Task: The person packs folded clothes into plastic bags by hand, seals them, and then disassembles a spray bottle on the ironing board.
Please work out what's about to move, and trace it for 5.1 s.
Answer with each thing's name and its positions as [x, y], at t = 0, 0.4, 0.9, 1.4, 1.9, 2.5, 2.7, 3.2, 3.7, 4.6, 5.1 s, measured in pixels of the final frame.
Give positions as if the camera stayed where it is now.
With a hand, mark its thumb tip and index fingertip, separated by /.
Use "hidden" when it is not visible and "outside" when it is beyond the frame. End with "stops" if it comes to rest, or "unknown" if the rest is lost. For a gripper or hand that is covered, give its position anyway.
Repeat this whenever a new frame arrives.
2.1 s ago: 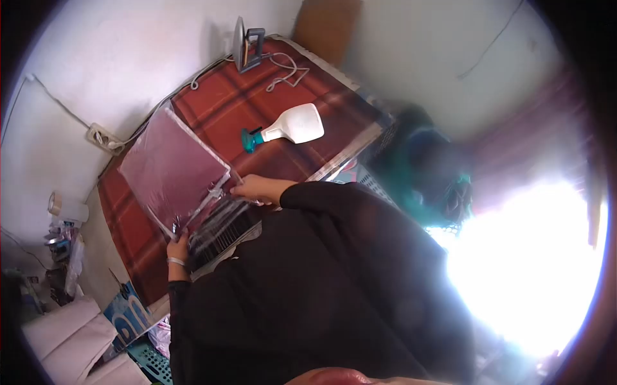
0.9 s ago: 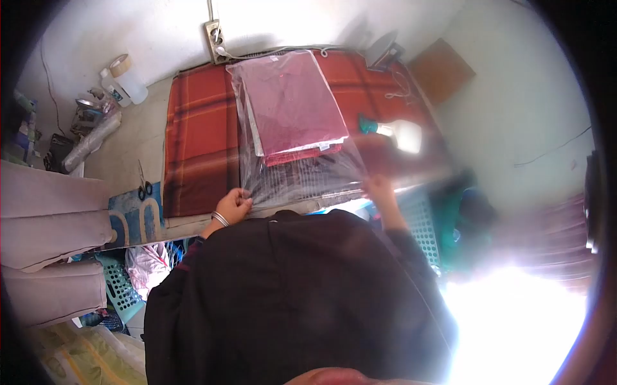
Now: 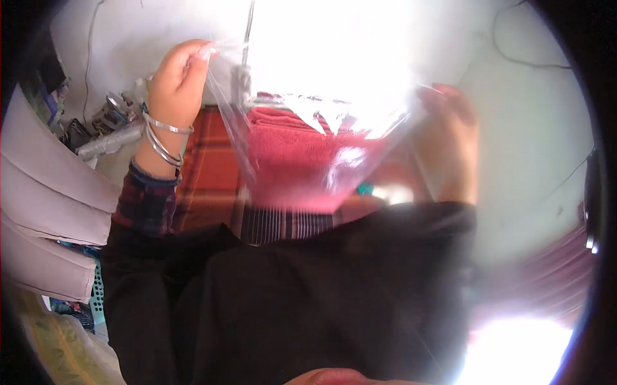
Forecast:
clear plastic bag of folded clothes: [307, 159] [329, 130] [335, 118] [301, 152] [295, 182] [303, 165] [301, 167] [296, 160] [331, 129] [365, 171] [370, 175]
black-handled scissors: [154, 201] [154, 201] [154, 201] [154, 201] [154, 201] [221, 116] [259, 81] [334, 72] [353, 136] [367, 205] [416, 139]
left hand: [207, 54]/[210, 50] [212, 36]/[220, 39] [204, 27]/[213, 28] [185, 66]/[201, 61] [133, 107]/[146, 104] [172, 182]/[169, 184] [254, 96]/[254, 101] [337, 68]/[333, 77] outside/[320, 18] [421, 107]/[418, 104] [407, 101]/[414, 86]
right hand: [436, 94]/[434, 86] [417, 54]/[415, 62] [424, 53]/[422, 59] [444, 106]/[447, 91] [435, 153]/[425, 131] [428, 113]/[403, 122] [431, 110]/[401, 111] [334, 81]/[319, 81] [364, 194]/[362, 191] [381, 214]/[380, 206] [437, 163]/[429, 141]

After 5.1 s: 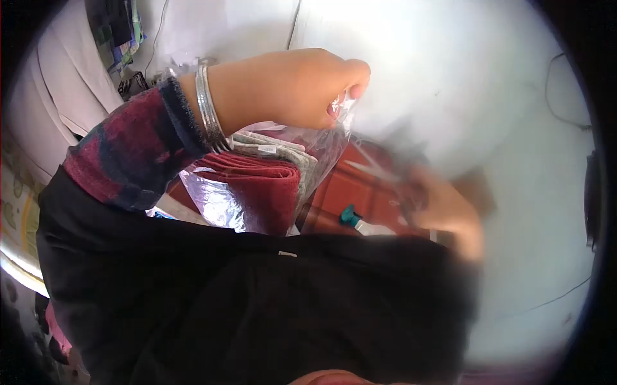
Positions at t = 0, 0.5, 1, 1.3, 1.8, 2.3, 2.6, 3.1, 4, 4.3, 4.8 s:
clear plastic bag of folded clothes: [255, 181] [256, 185] [251, 187] [240, 191] [247, 175] [241, 166] [242, 167] [242, 168] [258, 165] [271, 161] [259, 172]
black-handled scissors: [388, 177] [357, 151] [356, 145] [340, 141] [324, 136] [311, 123] [307, 121] [297, 126] [297, 112] [310, 113] [282, 129]
left hand: [332, 114]/[347, 96] [331, 119]/[332, 120] [335, 113]/[333, 114] [337, 113]/[332, 115] [256, 123]/[275, 87] [279, 97]/[275, 91] [275, 95]/[270, 90] [260, 95]/[256, 89] [266, 83]/[265, 79] [269, 87]/[274, 85] [282, 101]/[280, 99]
right hand: [405, 213]/[407, 186] [381, 189]/[392, 169] [367, 178]/[381, 164] [342, 164]/[351, 141] [344, 154]/[350, 143] [331, 146]/[342, 131] [325, 138]/[339, 124] [308, 137]/[320, 125] [304, 122]/[321, 112] [305, 122]/[321, 111] [284, 131]/[293, 120]

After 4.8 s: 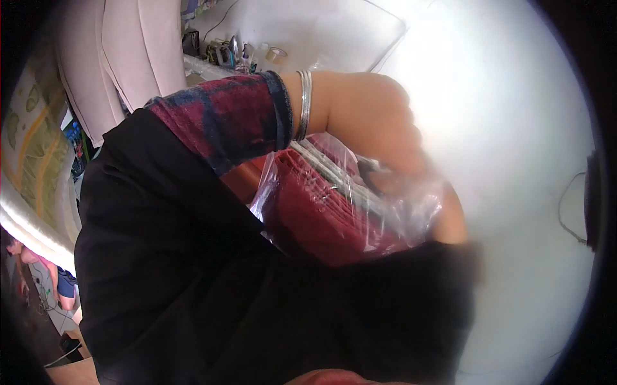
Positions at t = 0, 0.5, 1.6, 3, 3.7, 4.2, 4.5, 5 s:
clear plastic bag of folded clothes: [328, 202] [333, 205] [292, 218] stops
black-handled scissors: [364, 167] [358, 164] [422, 171] hidden hidden hidden hidden hidden
strip of clear plastic: hidden hidden [216, 5] [372, 114] [359, 94] [382, 87] [390, 89] [380, 97]
left hand: [391, 148]/[393, 147] [424, 170]/[430, 163] outside [353, 89]/[346, 90] [351, 39]/[361, 43] [369, 95]/[394, 73] [367, 101]/[403, 68] [365, 104]/[390, 64]
right hand: [372, 173]/[376, 162] [382, 175]/[390, 161] [428, 218]/[439, 210] [447, 125]/[439, 116] [400, 94]/[408, 66] [380, 86]/[389, 74] [376, 90]/[382, 78] [391, 98]/[381, 89]

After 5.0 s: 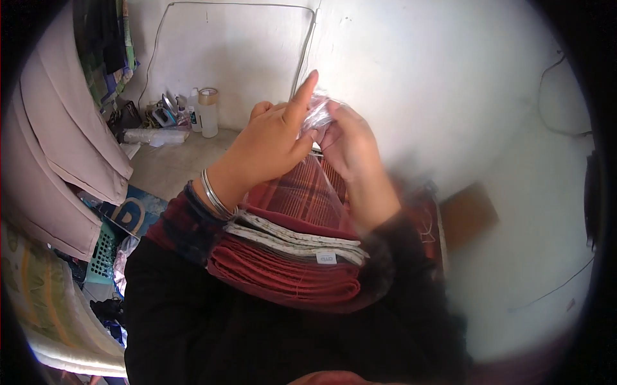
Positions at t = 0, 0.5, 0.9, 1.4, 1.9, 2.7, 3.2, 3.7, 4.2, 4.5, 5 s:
clear plastic bag of folded clothes: [287, 258] [287, 258] [287, 258] [287, 258] [287, 258] [287, 258] [287, 258] [276, 256] [297, 249] [306, 249] [288, 249]
white spray bottle with teal nozzle: hidden hidden hidden hidden [402, 275] [402, 275] [416, 254] [357, 257] [425, 262] [448, 224] [389, 247]
strip of clear plastic: [316, 114] [305, 133] [316, 106] [326, 110] [438, 355] hidden hidden hidden hidden hidden hidden
left hand: [304, 128]/[311, 75] [299, 118]/[298, 88] [299, 106]/[310, 101] [295, 117]/[299, 112] [199, 204]/[215, 183] [239, 253]/[192, 204] [255, 284]/[256, 253] [243, 301]/[246, 303] [252, 289]/[246, 287] [272, 254]/[271, 250] [287, 226]/[281, 217]
right hand: [328, 109]/[314, 103] [313, 140]/[311, 131] [331, 123]/[328, 109] [357, 140]/[350, 128] [453, 353]/[452, 352] [425, 290]/[432, 281] [410, 244]/[411, 219] [311, 268]/[309, 238] [386, 243]/[379, 222] [417, 206]/[420, 195] [366, 224]/[374, 208]

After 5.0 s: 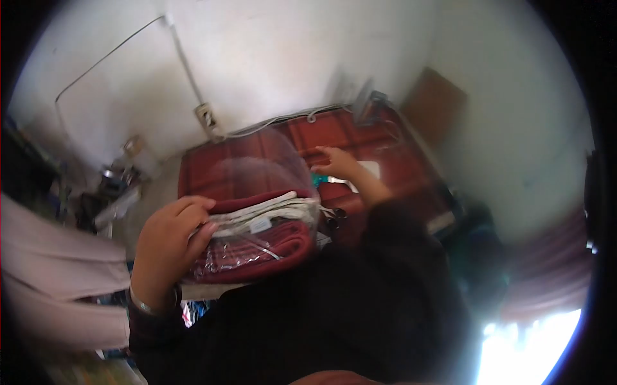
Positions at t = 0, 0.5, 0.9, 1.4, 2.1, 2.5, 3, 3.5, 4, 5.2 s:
clear plastic bag of folded clothes: [251, 236] [252, 233] [257, 229] [262, 225] [277, 210] [271, 219] [261, 225] [256, 225] [250, 225] [265, 225]
left hand: [213, 228]/[204, 224] [218, 215]/[206, 210] [218, 210]/[201, 209] [230, 265]/[218, 229] [239, 246]/[225, 197] [233, 253]/[221, 209] [217, 273]/[200, 232] [208, 256]/[186, 217] [148, 225]/[145, 210] [221, 246]/[224, 222]
right hand: [317, 169]/[318, 149] [254, 231]/[239, 208] [247, 213]/[258, 198] [251, 206]/[261, 195] [213, 119]/[208, 101] [236, 219]/[241, 213] [236, 239]/[228, 228] [238, 251]/[223, 224] [243, 248]/[228, 220] [303, 198]/[306, 155]

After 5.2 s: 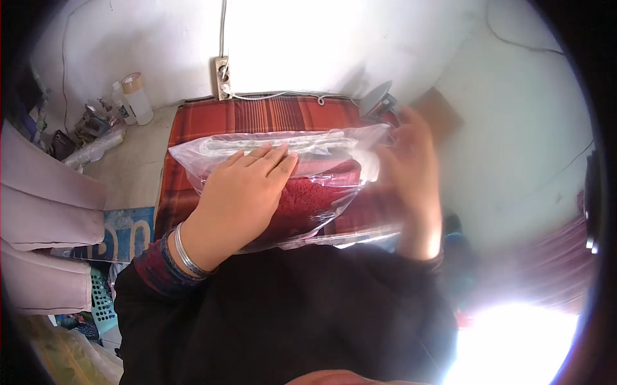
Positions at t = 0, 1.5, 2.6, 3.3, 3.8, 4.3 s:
clear plastic bag of folded clothes: [289, 183] [314, 190] [298, 186] [302, 192] [276, 186] [253, 197]
small piece of clear tape: hidden hidden hidden [308, 162] [315, 160] [218, 107]
left hand: [275, 184]/[290, 155] [266, 176]/[272, 165] [248, 172]/[255, 161] [291, 183]/[298, 169] [270, 181]/[274, 171] [264, 188]/[266, 176]
right hand: [376, 151]/[393, 115] [451, 210]/[452, 212] [451, 202]/[453, 203] [333, 181]/[313, 164] [328, 168]/[322, 150] [248, 102]/[229, 96]

